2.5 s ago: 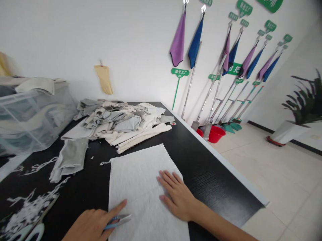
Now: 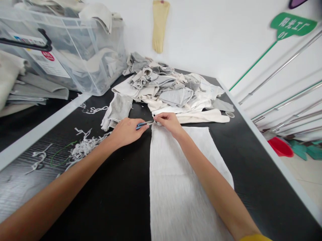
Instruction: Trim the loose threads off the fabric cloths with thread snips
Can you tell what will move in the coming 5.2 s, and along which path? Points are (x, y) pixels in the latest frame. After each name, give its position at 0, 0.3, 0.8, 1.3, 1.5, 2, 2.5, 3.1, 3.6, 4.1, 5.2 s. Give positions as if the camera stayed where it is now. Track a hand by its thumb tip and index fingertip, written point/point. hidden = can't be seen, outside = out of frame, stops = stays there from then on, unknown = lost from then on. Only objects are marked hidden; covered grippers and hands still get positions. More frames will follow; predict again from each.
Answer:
blue thread snips: (144, 124) (146, 124) (148, 124) (147, 123) (147, 123) (149, 123) (138, 124) outside outside outside outside
loose white thread: (154, 120) (154, 121) (155, 122) (156, 121) (157, 120) (158, 120) (158, 118) (105, 133) (88, 136) hidden hidden
left hand: (148, 126)/(146, 126) (150, 126)/(148, 124) (151, 126)/(150, 124) (151, 124)/(149, 125) (151, 125)/(150, 124) (151, 124)/(150, 124) (142, 126)/(140, 127) outside/(2, 166) outside outside outside
right hand: (154, 118)/(154, 119) (153, 118)/(153, 120) (153, 118)/(153, 119) (154, 117)/(155, 118) (155, 117)/(155, 118) (155, 116)/(155, 118) (156, 113)/(157, 116) (99, 130)/(100, 133) (86, 137)/(69, 137) outside outside

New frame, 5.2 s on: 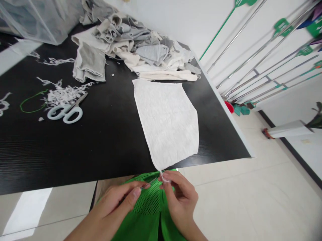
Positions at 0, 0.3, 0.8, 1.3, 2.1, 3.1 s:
blue thread snips: (143, 186) (144, 183) (151, 180) (152, 178) (150, 177) (145, 180)
loose white thread: (164, 177) (164, 178) (161, 175) (160, 175) (160, 174) (163, 184)
left hand: (139, 188)/(146, 184) (140, 181)/(145, 186) (149, 176)/(150, 185) (150, 175)/(152, 188) (148, 175)/(151, 183) (140, 177)/(144, 186)
right hand: (165, 182)/(163, 178) (166, 186)/(164, 180) (165, 188)/(161, 182) (164, 188)/(160, 183) (165, 188)/(160, 183) (171, 194)/(164, 192)

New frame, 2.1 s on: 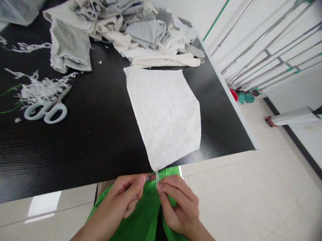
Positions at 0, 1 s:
blue thread snips: (148, 177) (143, 182)
loose white thread: (157, 177) (159, 191)
left hand: (145, 176)/(149, 182) (135, 180)/(142, 186)
right hand: (163, 190)/(157, 188) (169, 198)/(161, 200)

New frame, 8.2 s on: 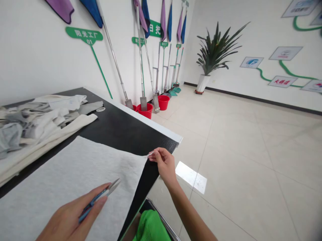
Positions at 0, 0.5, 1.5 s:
blue thread snips: hidden (132, 155) (142, 153)

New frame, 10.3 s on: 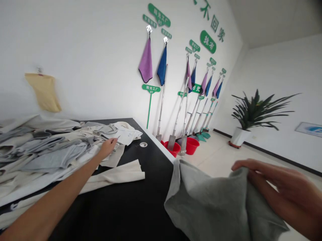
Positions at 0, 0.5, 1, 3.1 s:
gray fabric cloth: (221, 204) outside hidden outside
left hand: (123, 137)/(121, 138) outside/(103, 192) unknown

